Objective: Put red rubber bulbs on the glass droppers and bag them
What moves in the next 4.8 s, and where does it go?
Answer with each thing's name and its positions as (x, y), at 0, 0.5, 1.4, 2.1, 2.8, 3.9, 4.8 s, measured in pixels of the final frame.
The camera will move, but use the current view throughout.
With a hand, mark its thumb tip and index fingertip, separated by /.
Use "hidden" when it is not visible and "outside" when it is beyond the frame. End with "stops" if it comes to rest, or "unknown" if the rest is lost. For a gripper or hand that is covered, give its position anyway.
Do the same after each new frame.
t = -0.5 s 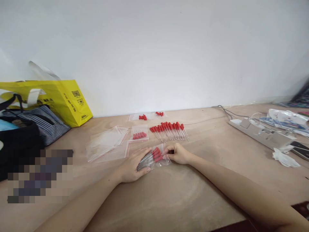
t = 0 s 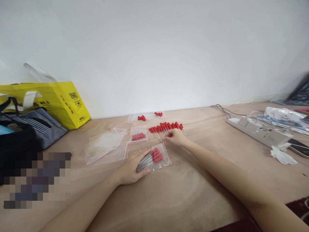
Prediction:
clear zip bag: (154, 159) (155, 160) (154, 160) (155, 159) hidden (152, 160) (145, 153)
glass dropper with red bulb: hidden (159, 135) (175, 144) (174, 147) (161, 155) hidden hidden
right hand: (164, 140)/(165, 141) (155, 135)/(158, 133) (171, 144)/(174, 142) (178, 138)/(178, 142) (166, 150)/(169, 147) (163, 160)/(166, 157) (159, 154)/(159, 154)

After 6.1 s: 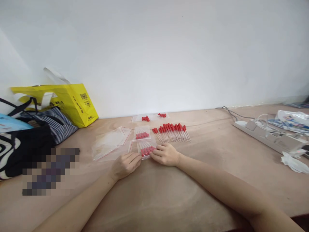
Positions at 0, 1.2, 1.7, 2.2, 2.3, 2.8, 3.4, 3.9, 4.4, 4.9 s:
clear zip bag: (146, 149) (147, 152) (146, 152) (139, 135) (142, 132) stops
clear zip bag: hidden hidden hidden hidden hidden (112, 137) (133, 154) (157, 168) (156, 164) (154, 161)
left hand: (141, 159)/(143, 160) (143, 159)/(142, 153) (150, 158)/(147, 153) (140, 134)/(137, 133) (142, 131)/(140, 129) (118, 143)/(116, 140) (139, 161)/(141, 164) (143, 172)/(152, 166) (160, 175)/(157, 151) (155, 169)/(156, 150)
right hand: (152, 156)/(153, 156) (161, 161)/(160, 160) (172, 165)/(167, 161) (171, 164)/(164, 158) (171, 165)/(164, 157) (171, 165)/(164, 158) (171, 164)/(164, 158) (177, 155)/(168, 153) (172, 180)/(161, 164) (171, 183)/(158, 164)

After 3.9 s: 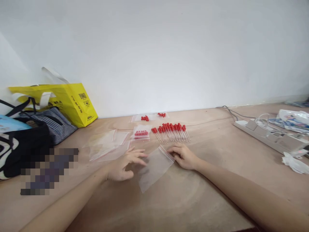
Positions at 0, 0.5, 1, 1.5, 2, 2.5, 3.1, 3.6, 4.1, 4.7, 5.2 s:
clear zip bag: (155, 168) (154, 164) (153, 162) (152, 162) (153, 162) (155, 159) (156, 158) (156, 160) (155, 161) (156, 160) (157, 159)
glass dropper with red bulb: hidden hidden hidden hidden (167, 129) (172, 145) (152, 163) (154, 163) (154, 163) (154, 163) hidden
glass dropper with red bulb: hidden hidden hidden hidden hidden hidden hidden hidden (171, 132) (177, 147) (161, 159)
left hand: (141, 172)/(151, 167) (158, 176)/(156, 151) (154, 170)/(154, 150) (154, 168)/(156, 152) (154, 168)/(155, 153) (155, 165)/(156, 151) (155, 165)/(157, 151) (153, 167)/(158, 156) stops
right hand: (176, 155)/(167, 154) (170, 181)/(160, 165) (170, 184)/(156, 164) (165, 123)/(166, 123) (164, 119)/(166, 121) (177, 135)/(179, 140) (160, 160)/(159, 160) (169, 135)/(168, 136) (167, 122)/(168, 124) (182, 133)/(185, 136) (167, 155)/(170, 153)

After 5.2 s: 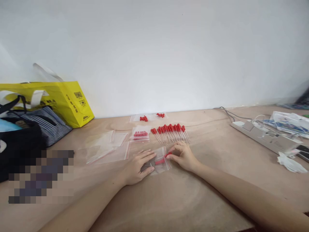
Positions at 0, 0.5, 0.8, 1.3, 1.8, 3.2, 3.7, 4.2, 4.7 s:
glass dropper with red bulb: hidden hidden hidden (174, 130) (176, 146) hidden hidden hidden hidden
glass dropper with red bulb: hidden hidden hidden hidden hidden hidden (178, 130) (175, 141) (161, 156)
right hand: (167, 156)/(171, 154) (168, 144)/(169, 146) (165, 125)/(166, 125) (172, 118)/(172, 122) (180, 136)/(182, 140) (173, 127)/(173, 127) (173, 121)/(174, 123) (182, 131)/(183, 135) (167, 149)/(167, 152)

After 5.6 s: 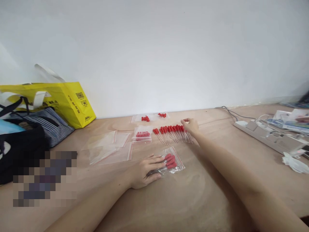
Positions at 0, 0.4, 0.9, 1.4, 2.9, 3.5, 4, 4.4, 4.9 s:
clear zip bag: (166, 163) (166, 163) (166, 161) (166, 161) (164, 161) (164, 163) (162, 163) (162, 164) (159, 162)
glass dropper with red bulb: (185, 131) (183, 143) (167, 151) (167, 152) (162, 157) hidden hidden hidden hidden
left hand: (160, 177)/(168, 165) (160, 176)/(167, 157) (159, 175)/(167, 159) (160, 176)/(167, 161) (161, 177)/(164, 154) (159, 176)/(165, 163) (157, 176)/(165, 160) (158, 177)/(166, 161) (152, 164)/(165, 164)
right hand: (182, 120)/(183, 122) (190, 130)/(190, 135) (175, 145)/(175, 146) (174, 148)/(173, 146) (167, 149)/(170, 155) (173, 156)/(174, 158) (169, 158)/(171, 159) (170, 161)/(168, 161) (170, 160)/(171, 151)

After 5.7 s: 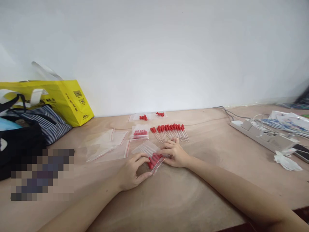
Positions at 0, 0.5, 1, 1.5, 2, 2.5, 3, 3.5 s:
clear zip bag: (149, 157) (151, 156) (150, 157) (153, 158) (149, 155) (145, 151) (147, 149) (150, 147)
left hand: (150, 173)/(152, 165) (151, 172)/(152, 168) (151, 172)/(153, 166) (140, 157)/(142, 161) (155, 171)/(154, 171) (139, 165)/(143, 165) (141, 163)/(143, 163) (142, 159)/(143, 159)
right hand: (162, 159)/(157, 155) (163, 162)/(156, 158) (158, 163)/(157, 158) (171, 159)/(163, 156) (166, 158)/(163, 157) (160, 159)/(158, 156) (162, 153)/(164, 156) (162, 152)/(164, 156)

